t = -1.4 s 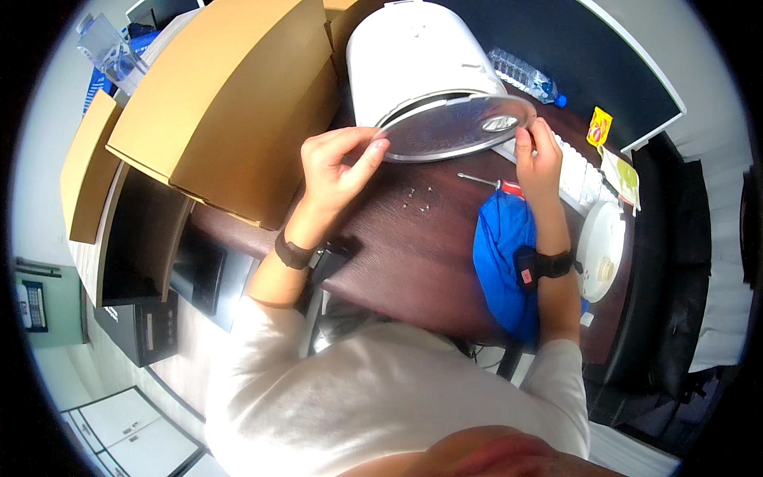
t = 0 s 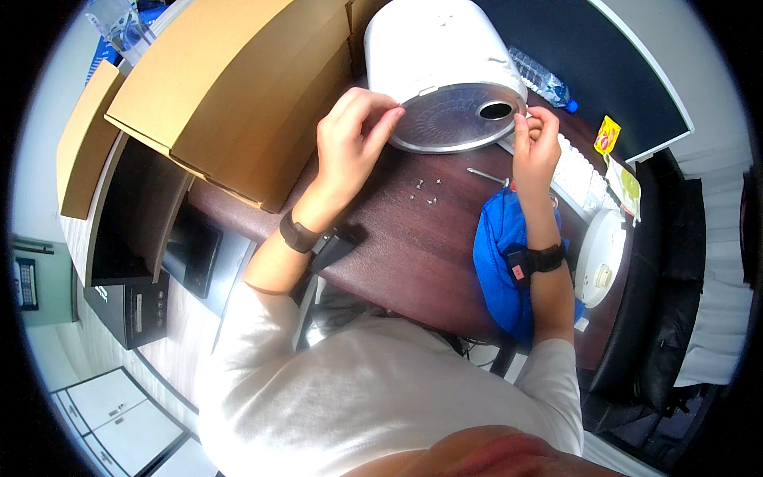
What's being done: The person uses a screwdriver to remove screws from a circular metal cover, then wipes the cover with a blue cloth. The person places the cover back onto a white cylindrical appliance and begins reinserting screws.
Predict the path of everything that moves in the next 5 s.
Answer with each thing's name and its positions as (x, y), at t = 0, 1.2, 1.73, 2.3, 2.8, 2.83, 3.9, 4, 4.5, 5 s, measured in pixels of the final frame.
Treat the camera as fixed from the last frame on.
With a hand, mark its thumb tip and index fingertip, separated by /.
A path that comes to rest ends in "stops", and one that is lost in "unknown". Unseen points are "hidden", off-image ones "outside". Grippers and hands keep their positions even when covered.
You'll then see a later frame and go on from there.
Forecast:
left hand: (397, 112)/(390, 107) (399, 108)/(389, 77) stops

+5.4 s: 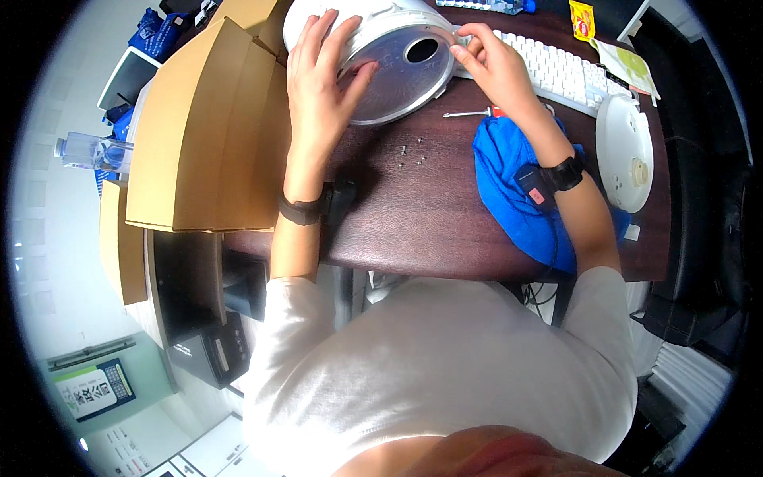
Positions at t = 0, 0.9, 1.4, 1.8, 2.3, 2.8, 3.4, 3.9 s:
red and white handled screwdriver: (489, 112) (489, 112) (489, 112) (493, 110) (506, 91) (514, 122) (492, 144) (493, 141)
right hand: (454, 51)/(460, 35) (422, 138)/(422, 127) (428, 133)/(428, 126) (493, 105)/(490, 92) (511, 106)/(511, 92) (520, 128)/(528, 121) (495, 152)/(507, 144) (499, 149)/(510, 143)

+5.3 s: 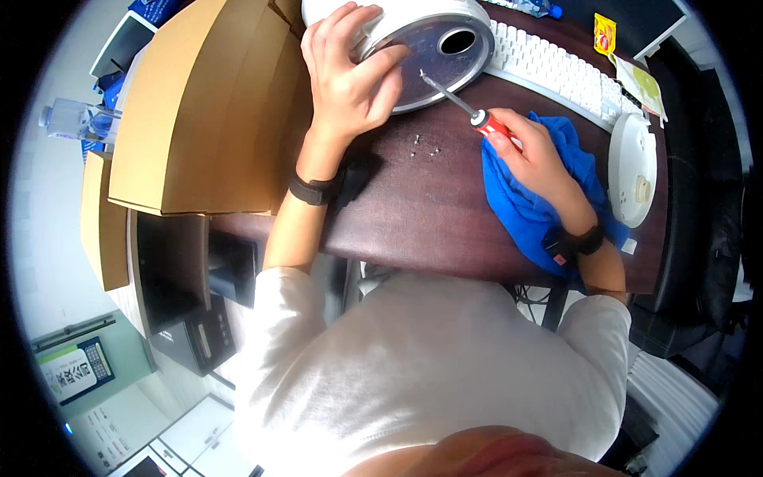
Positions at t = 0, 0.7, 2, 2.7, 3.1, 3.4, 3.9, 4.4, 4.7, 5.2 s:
red and white handled screwdriver: (480, 119) (476, 114) (477, 128) (477, 127) (480, 122) (486, 115) (466, 119) (462, 118) (463, 112) (455, 109)
small silver screw: (421, 73) (416, 66) (413, 78) (412, 76) (416, 67) (429, 48) (413, 56) (406, 51) (407, 41) (397, 40)
left hand: (398, 68)/(408, 51) (400, 71)/(412, 54) (407, 80)/(413, 73) (403, 77)/(412, 72) (405, 81)/(416, 66) (387, 63)/(377, 35) (388, 45)/(374, 11) (388, 43)/(373, 14) (392, 44)/(378, 11) (394, 43)/(381, 11)
right hand: (489, 135)/(488, 115) (484, 131)/(480, 116) (488, 147)/(481, 122) (482, 156)/(480, 126) (482, 150)/(483, 116) (488, 141)/(482, 115) (473, 141)/(462, 121) (477, 147)/(461, 134) (481, 145)/(462, 125) (474, 144)/(454, 126)

